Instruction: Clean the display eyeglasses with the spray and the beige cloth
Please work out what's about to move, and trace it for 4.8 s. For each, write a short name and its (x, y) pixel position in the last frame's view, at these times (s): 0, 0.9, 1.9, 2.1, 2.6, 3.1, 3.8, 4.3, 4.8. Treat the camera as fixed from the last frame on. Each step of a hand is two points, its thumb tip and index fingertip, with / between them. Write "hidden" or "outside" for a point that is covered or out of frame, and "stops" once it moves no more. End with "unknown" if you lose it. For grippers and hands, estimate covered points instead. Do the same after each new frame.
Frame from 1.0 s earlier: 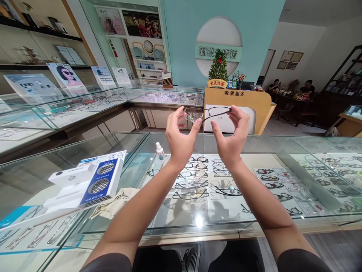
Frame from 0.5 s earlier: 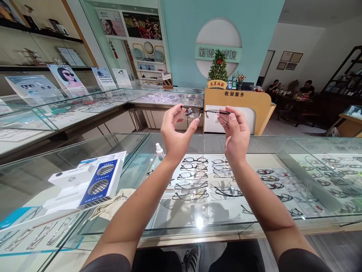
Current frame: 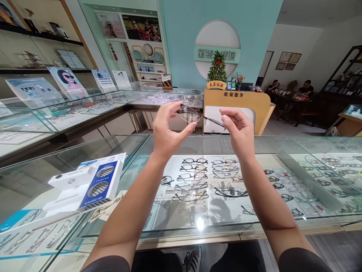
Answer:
black-framed eyeglasses: (197, 116) (202, 128) (207, 120) (210, 125) (227, 164) (230, 179) (230, 182) (228, 177) (224, 180)
left hand: (198, 124)/(184, 104) (202, 137)/(196, 113) (212, 129)/(208, 129) (213, 131)/(210, 135) (224, 163)/(222, 165) (227, 177)/(228, 180) (226, 180)/(227, 184) (226, 175)/(226, 178) (235, 191)/(231, 189)
right hand: (223, 117)/(220, 114) (208, 134)/(207, 138) (209, 131)/(204, 129) (217, 132)/(215, 132) (253, 143)/(260, 147) (249, 144)/(256, 147) (247, 145)/(255, 147) stops

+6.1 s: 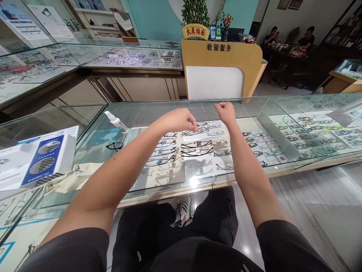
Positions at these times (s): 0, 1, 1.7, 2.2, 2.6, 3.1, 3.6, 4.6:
thin clear-rimmed eyeglasses: (193, 132) (144, 106) (153, 111) (153, 106) (146, 108) (152, 107) (160, 110) (174, 109)
left hand: (195, 130)/(194, 132) (142, 111)/(147, 112) (152, 116)/(157, 119) (149, 115)/(153, 118) (146, 112)/(148, 114) (150, 115)/(153, 117) (156, 121)/(157, 123) (120, 119)/(96, 108)
right hand: (217, 108)/(224, 110) (158, 116)/(167, 117) (161, 122)/(170, 122) (183, 106)/(185, 109) (156, 129)/(153, 129) (162, 126)/(160, 108) (156, 129)/(159, 122) (165, 119)/(168, 120)

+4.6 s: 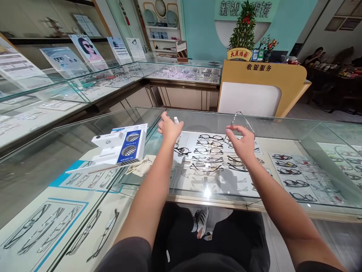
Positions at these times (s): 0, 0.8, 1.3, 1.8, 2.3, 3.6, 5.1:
thin clear-rimmed eyeglasses: (236, 122) (238, 121) (228, 125) (221, 130) (220, 130) (234, 125) (240, 126)
small white spray bottle: (176, 123) (191, 119) (193, 125) (209, 132) (208, 133) (181, 117) (178, 126)
beige cleaning cloth: (143, 165) (143, 165) (143, 165) (143, 165) (143, 165) (143, 165) (154, 164)
left hand: (181, 123)/(168, 113) (198, 119)/(195, 117) (178, 106)/(194, 131) (212, 124)/(210, 141) (212, 125)/(210, 141) (185, 120)/(184, 118) (151, 165)/(151, 163)
right hand: (227, 131)/(227, 131) (230, 127)/(228, 129) (223, 132)/(222, 139) (219, 137)/(221, 145) (219, 138)/(220, 147) (234, 126)/(227, 131) (242, 122)/(237, 126)

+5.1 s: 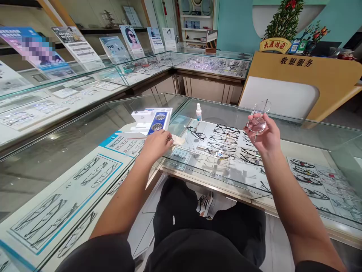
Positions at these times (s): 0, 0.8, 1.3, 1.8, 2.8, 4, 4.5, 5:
thin clear-rimmed eyeglasses: (259, 117) (258, 119) (258, 117) (263, 112) (250, 116) (249, 114) stops
beige cleaning cloth: (175, 141) (174, 142) (219, 116) (260, 115) (248, 122) (250, 123) (248, 126) (245, 126)
left hand: (172, 141)/(172, 141) (177, 140)/(173, 136) (210, 100)/(206, 105) (245, 118)/(239, 119) (244, 117)/(232, 119) (248, 128)/(249, 123) (242, 118)/(246, 120) (244, 118)/(244, 122)
right hand: (262, 113)/(256, 117) (261, 113)/(254, 118) (261, 113)/(253, 118) (264, 111)/(256, 114) (249, 117)/(242, 120) (247, 118)/(240, 119) (245, 118)/(239, 118) (244, 118)/(244, 123)

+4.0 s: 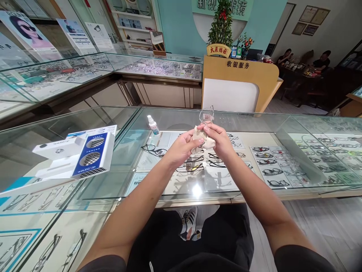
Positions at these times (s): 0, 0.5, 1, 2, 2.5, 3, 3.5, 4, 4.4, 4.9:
thin clear-rimmed eyeglasses: (205, 123) (204, 123) (204, 125) (202, 125) (206, 124) (197, 127) (196, 130) (191, 132) stops
beige cleaning cloth: (203, 139) (200, 144) (198, 144) (202, 140) (202, 138) (192, 128) (193, 128) (189, 132) stops
left hand: (207, 139)/(209, 131) (198, 129)/(204, 128) (200, 129)/(204, 131) (209, 137)/(207, 132) (195, 127)/(200, 134) (186, 121)/(195, 125) (199, 132)/(199, 127) (187, 121)/(190, 131) (199, 131)/(198, 127) (193, 127)/(196, 126)
right hand: (203, 127)/(198, 129) (202, 127)/(196, 128) (201, 129)/(203, 133) (202, 127)/(201, 130) (205, 125)/(205, 128) (201, 130)/(199, 133) (198, 134)/(198, 137) (192, 140)/(193, 144) (195, 137)/(195, 141) (195, 137)/(196, 140)

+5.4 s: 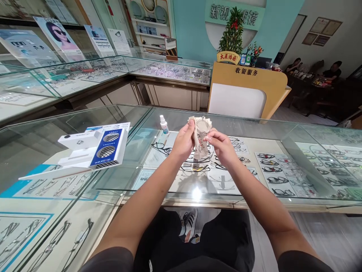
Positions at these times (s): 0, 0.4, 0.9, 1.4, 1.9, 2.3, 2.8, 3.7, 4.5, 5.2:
thin clear-rimmed eyeglasses: (203, 134) (217, 122) (214, 124) (213, 125) (214, 126) (213, 126) (217, 123) (224, 118) (212, 128) (207, 118)
beige cleaning cloth: (200, 131) (206, 142) (207, 144) (209, 140) (207, 140) (209, 139) (212, 143) (144, 147) (140, 160) (140, 160)
left hand: (193, 116)/(201, 126) (203, 124)/(211, 132) (210, 129)/(212, 138) (219, 142)/(215, 135) (213, 130)/(213, 133) (218, 139)/(214, 133) (211, 128)/(209, 137) (152, 143)/(148, 142) (212, 135)/(205, 116) (197, 121)/(188, 116)
right hand: (205, 137)/(205, 141) (218, 126)/(218, 131) (214, 128)/(214, 131) (214, 128)/(214, 131) (213, 129)/(211, 134) (215, 127)/(213, 132) (220, 124)/(220, 131) (233, 119)/(229, 126) (218, 128)/(218, 138) (212, 133)/(224, 117)

